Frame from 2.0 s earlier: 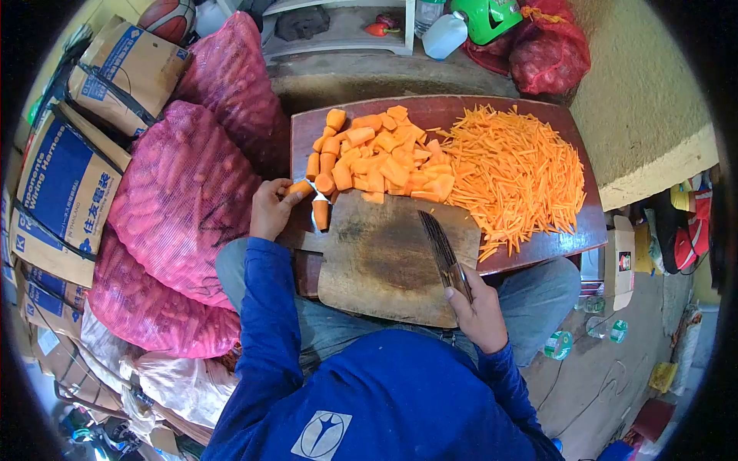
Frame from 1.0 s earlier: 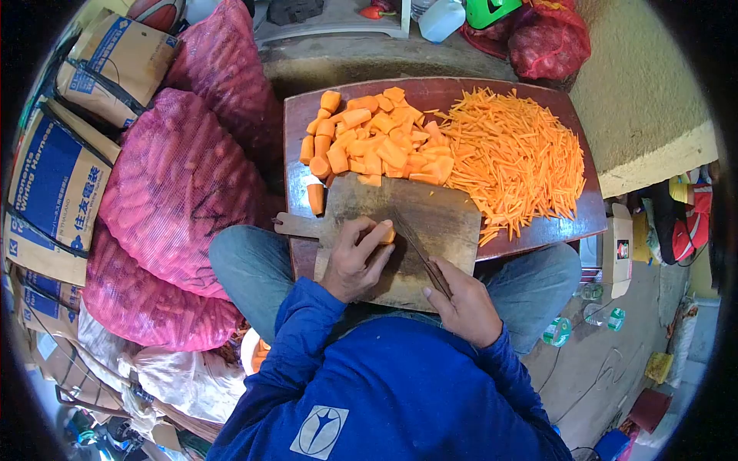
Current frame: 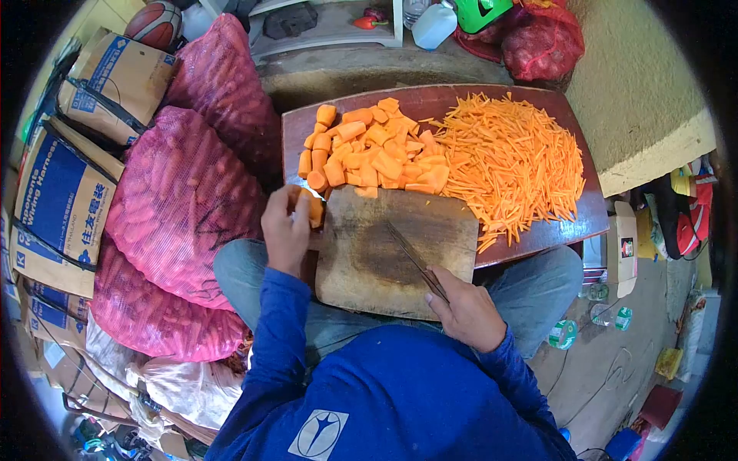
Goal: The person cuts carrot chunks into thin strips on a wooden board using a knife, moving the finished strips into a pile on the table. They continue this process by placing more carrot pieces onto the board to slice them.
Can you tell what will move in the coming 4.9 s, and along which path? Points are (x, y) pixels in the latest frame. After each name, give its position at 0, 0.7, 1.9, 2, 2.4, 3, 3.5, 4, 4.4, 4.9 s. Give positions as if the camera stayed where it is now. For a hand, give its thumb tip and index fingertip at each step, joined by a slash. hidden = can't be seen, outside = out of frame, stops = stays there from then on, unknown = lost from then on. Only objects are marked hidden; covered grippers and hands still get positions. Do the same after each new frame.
kitchen knife: (416, 260) (424, 258) (428, 254) (429, 254) (423, 266) (409, 268) (410, 271) (399, 264) stops
stack of carrot slices: hidden hidden (382, 231) (383, 230) (387, 246) stops
left hand: (302, 196)/(298, 192) (295, 180)/(289, 177) (386, 247)/(383, 220) (388, 247)/(383, 222) (396, 265)/(386, 244) (382, 264)/(384, 237) (383, 261)/(383, 238) (379, 262)/(382, 237) (380, 267)/(383, 243) (379, 267)/(383, 246)
right hand: (429, 299)/(433, 271) (434, 297)/(438, 267) (438, 289)/(438, 265) (436, 289)/(437, 265) (436, 300)/(434, 276) (417, 298)/(422, 276) (418, 300)/(424, 278) (409, 290)/(413, 270) stops

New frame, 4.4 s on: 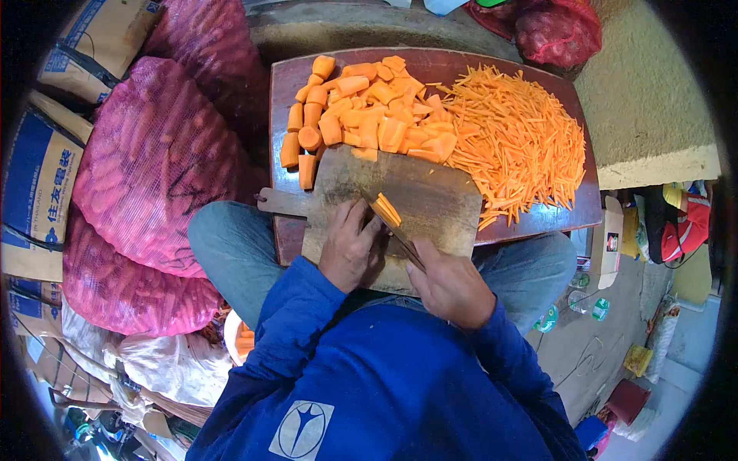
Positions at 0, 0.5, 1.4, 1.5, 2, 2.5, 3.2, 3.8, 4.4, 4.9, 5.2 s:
kitchen knife: (399, 235) (401, 237) (398, 237) (395, 236) (393, 236) (393, 234) (391, 229) (387, 226) (428, 216) (412, 249) (417, 249)
left hand: (376, 239)/(383, 212) (376, 238)/(383, 216) (367, 244)/(376, 220) (368, 240)/(377, 215) (369, 240)/(373, 218) (367, 235)/(373, 216) (366, 234)/(372, 215) (365, 236)/(371, 218) (365, 226)/(367, 207) (364, 225)/(372, 200) (361, 223)/(374, 196)
right hand: (407, 270)/(414, 247) (412, 274)/(420, 250) (410, 273)/(415, 249) (409, 270)/(413, 246) (405, 268)/(409, 241) (404, 264)/(407, 239) (404, 261)/(406, 241) (400, 261)/(403, 244) (436, 241)/(435, 234) (434, 255)/(418, 256) (438, 251)/(420, 255)

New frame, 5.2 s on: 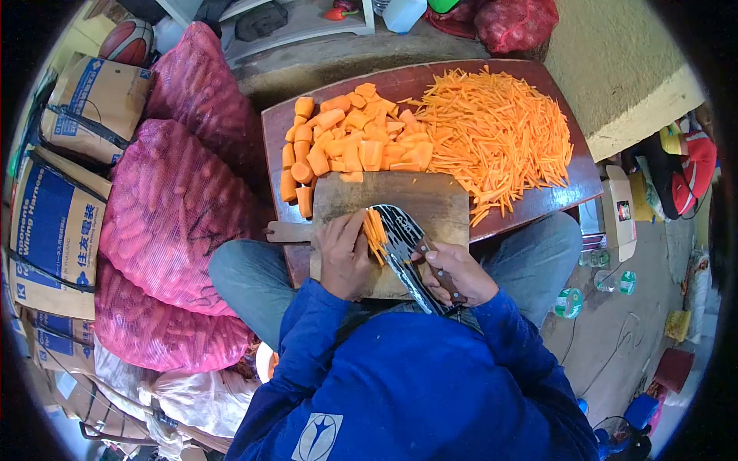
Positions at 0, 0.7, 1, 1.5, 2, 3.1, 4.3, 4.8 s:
kitchen knife: (409, 254) (403, 255) (435, 234) (454, 211) (442, 225) (442, 231) (414, 241) (412, 250)
stack of carrot slices: (375, 234) (367, 234) (401, 203) (420, 196) (426, 188) stops
stack of carrot slices: hidden hidden hidden (371, 154) (371, 154) (359, 154) (388, 239) (389, 240)
left hand: (358, 239)/(363, 213) (362, 256)/(358, 228) (394, 222)/(395, 197) (383, 211)/(384, 195) (364, 182)/(360, 166) (368, 170)/(367, 163) (393, 257)/(385, 231) (390, 258)/(386, 235)
right hand: (428, 251)/(415, 259) (419, 260)/(414, 243) (448, 239)/(440, 225) (474, 244)/(473, 213) (463, 259)/(460, 232) (462, 263)/(462, 242) (431, 276)/(429, 247) (426, 283)/(424, 253)

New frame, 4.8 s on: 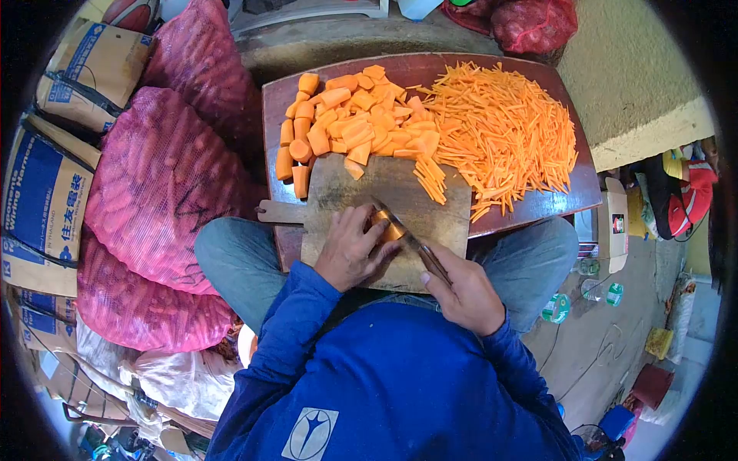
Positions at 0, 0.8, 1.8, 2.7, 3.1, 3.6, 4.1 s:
kitchen knife: (412, 241) (398, 237) (394, 235) (390, 237) (385, 234) (383, 233) (380, 232)
right hand: (424, 277)/(424, 245) (414, 274)/(415, 249) (404, 266)/(408, 241) (406, 274)/(409, 250) (399, 266)/(403, 245) stops

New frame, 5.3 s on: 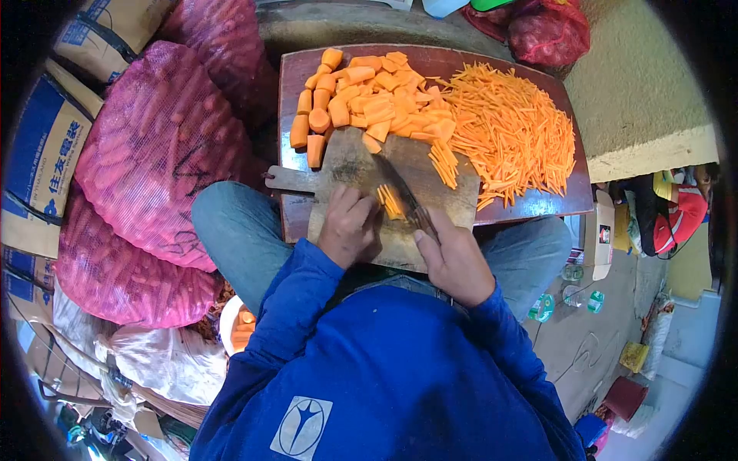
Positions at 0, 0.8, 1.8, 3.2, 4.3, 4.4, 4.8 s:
kitchen knife: (406, 198) (444, 193) (435, 212) (410, 225) (397, 215) (402, 218) (396, 221)
stack of carrot slices: (390, 202) (440, 169) stops
stack of carrot slices: hidden hidden (379, 104) (386, 206) stops
left hand: (371, 218)/(375, 204) (372, 207)/(375, 201) (385, 122)/(385, 99) (382, 233)/(391, 215) (383, 228)/(388, 211) (380, 232)/(386, 212) (379, 233)/(386, 212)
right hand: (418, 237)/(424, 222) (454, 223)/(458, 205) (444, 250)/(448, 228) (422, 263)/(425, 242) (410, 247)/(410, 225) (415, 252)/(416, 231) (409, 253)/(412, 233)

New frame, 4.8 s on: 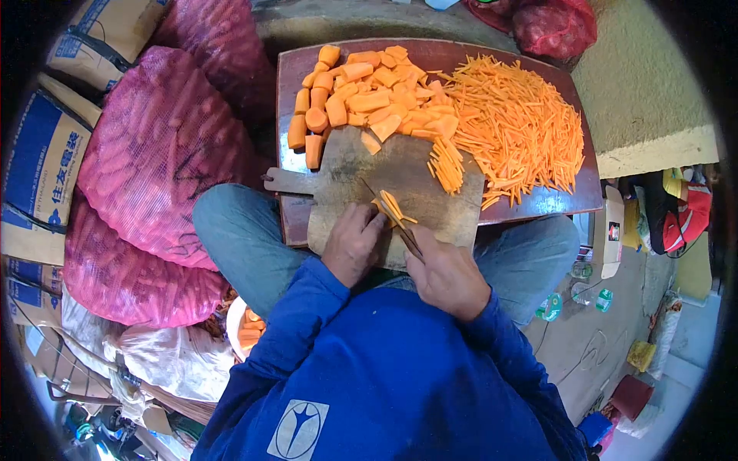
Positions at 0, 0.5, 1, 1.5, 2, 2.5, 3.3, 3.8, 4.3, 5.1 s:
kitchen knife: (395, 224) (392, 219) (390, 223) (387, 218) (385, 224) (387, 222) (386, 227) (409, 219) (452, 201) (414, 227)
stack of carrot slices: (387, 209) (386, 207) (388, 210) (388, 208) (388, 211) (386, 210) (389, 212) (388, 213) (446, 169) (446, 173)
left hand: (379, 235)/(386, 213) (379, 232)/(382, 214) (377, 233)/(382, 217) (374, 233)/(381, 215) (374, 234)/(380, 216) (374, 233)/(379, 219) (371, 235)/(379, 218) (371, 222)/(373, 212) (353, 206)/(355, 181) (360, 196)/(361, 179)
right hand: (409, 257)/(412, 236) (407, 252)/(408, 229) (405, 259)/(407, 236) (402, 256)/(406, 234) (400, 262)/(403, 241) (403, 260)/(404, 235) (399, 263)/(404, 244) (419, 255)/(419, 234) (461, 233)/(462, 213) (434, 266)/(436, 244)

